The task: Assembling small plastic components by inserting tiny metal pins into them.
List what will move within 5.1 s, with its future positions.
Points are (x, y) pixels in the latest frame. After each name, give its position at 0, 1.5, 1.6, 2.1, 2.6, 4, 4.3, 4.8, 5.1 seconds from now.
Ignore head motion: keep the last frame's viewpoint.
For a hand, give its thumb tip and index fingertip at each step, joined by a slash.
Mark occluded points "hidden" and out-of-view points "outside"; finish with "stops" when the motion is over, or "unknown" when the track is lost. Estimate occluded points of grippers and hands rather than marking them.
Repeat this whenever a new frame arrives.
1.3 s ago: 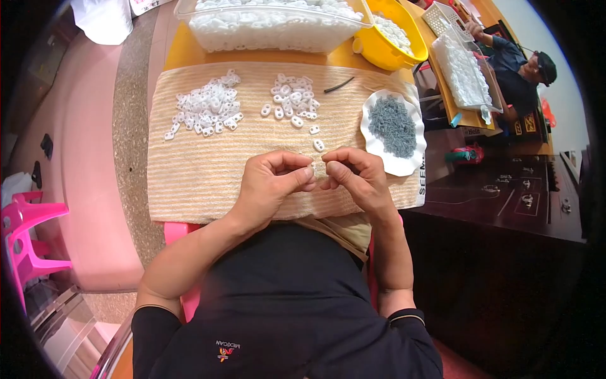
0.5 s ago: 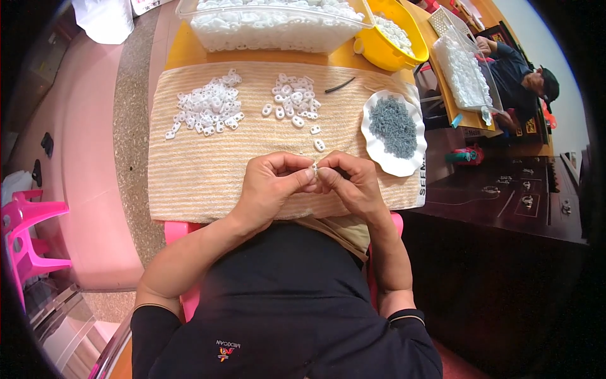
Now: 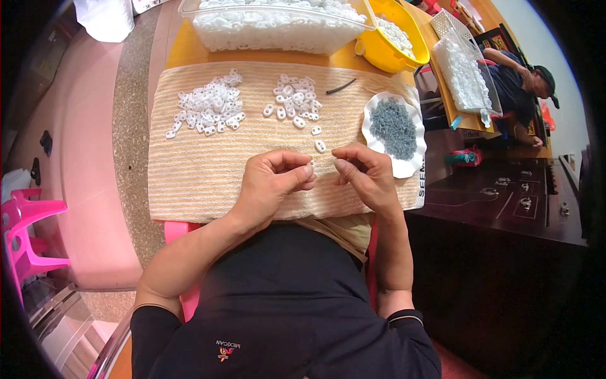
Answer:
white oval plastic housing: (320, 146) (320, 150) (323, 153) (324, 159) (323, 162) (319, 169) stops
right hand: (337, 164)/(332, 157) (325, 160)/(321, 145) (325, 164)/(322, 146) (324, 167)/(319, 149) (323, 171)/(318, 152) (319, 178)/(313, 162) stops

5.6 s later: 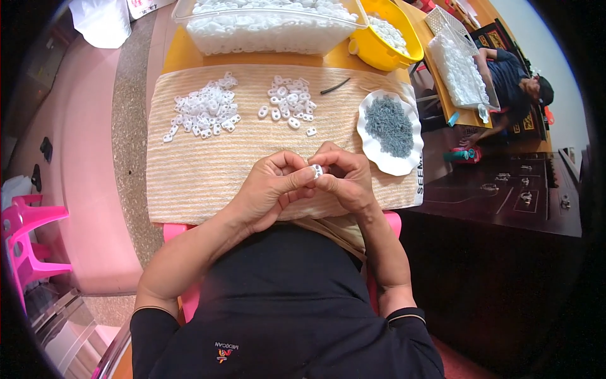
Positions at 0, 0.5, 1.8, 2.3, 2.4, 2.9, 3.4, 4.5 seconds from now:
white two-hole plastic insert: hidden hidden hidden hidden hidden (305, 154) (305, 169) (309, 175)
left hand: (309, 170)/(306, 171) (309, 171)/(306, 173) (306, 163)/(308, 165) (305, 163)/(309, 165) (305, 163)/(310, 164) (298, 154)/(301, 155) (299, 158)/(301, 159) (303, 165)/(303, 159)
right hand: (315, 180)/(309, 165) (312, 182)/(307, 167) (345, 100)/(345, 92) (315, 133)/(318, 127) (315, 134)/(319, 128) (312, 148)/(312, 141) (309, 175)/(307, 163) (329, 176)/(329, 170)

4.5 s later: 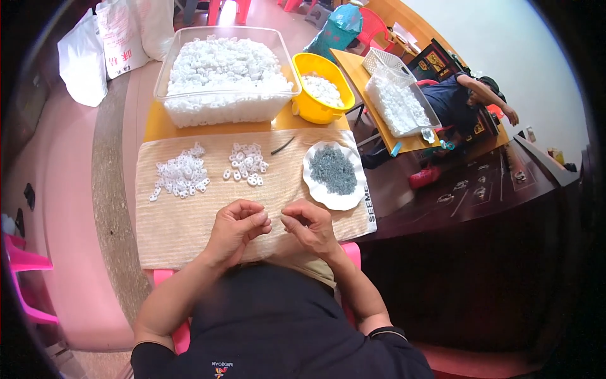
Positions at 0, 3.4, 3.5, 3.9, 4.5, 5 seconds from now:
right hand: (285, 220)/(284, 215) (319, 201)/(324, 195) (319, 202)/(323, 197) (314, 203)/(318, 202) (280, 214)/(277, 213) (276, 219)/(274, 218)

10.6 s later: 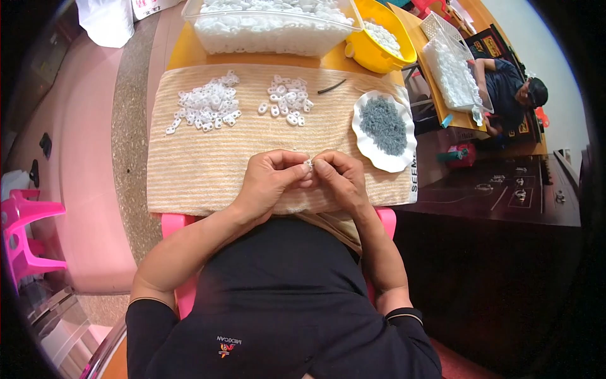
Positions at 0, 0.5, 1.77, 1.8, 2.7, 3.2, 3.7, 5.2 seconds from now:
white two-hole plastic insert: (308, 165) (301, 155) (283, 135) (283, 135) (279, 131) (278, 130) (279, 130) (294, 145)
white oval plastic housing: (292, 119) (292, 119) (300, 128) (300, 128) hidden hidden hidden (308, 141)
left hand: (305, 166)/(308, 161) (299, 157)/(301, 152) (278, 137)/(280, 130) (278, 137)/(280, 130) (274, 134)/(274, 126) (273, 133)/(274, 126) (274, 133)/(274, 126) (288, 145)/(291, 141)
right hand: (319, 162)/(312, 167) (320, 156)/(313, 156) (293, 129)/(297, 124) (294, 129)/(296, 124) (290, 131)/(290, 128) (291, 133)/(287, 125) (290, 137)/(293, 134) (311, 148)/(304, 134)

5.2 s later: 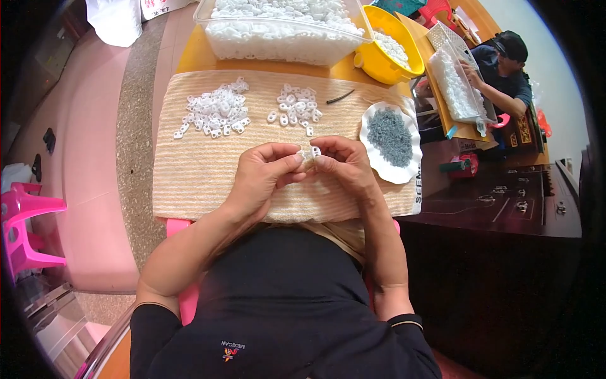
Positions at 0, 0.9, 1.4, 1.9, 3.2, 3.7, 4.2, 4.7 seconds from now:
white two-hole plastic insert: (302, 155) (305, 157) (304, 160) (305, 161) (304, 165) (304, 167) (307, 169) (311, 168)
white oval plastic housing: (315, 152) (315, 154) (312, 158) (311, 159) (312, 165) stops
left hand: (296, 155)/(298, 151) (299, 157)/(302, 154) (301, 159)/(304, 156) (303, 161)/(304, 157) (300, 164)/(303, 162) (298, 166)/(302, 164) (302, 171)/(305, 168) (306, 167)/(305, 165)
right hand: (318, 158)/(311, 144) (318, 160)/(310, 146) (315, 165)/(307, 149) (313, 167)/(307, 150) (314, 174)/(307, 157) stops

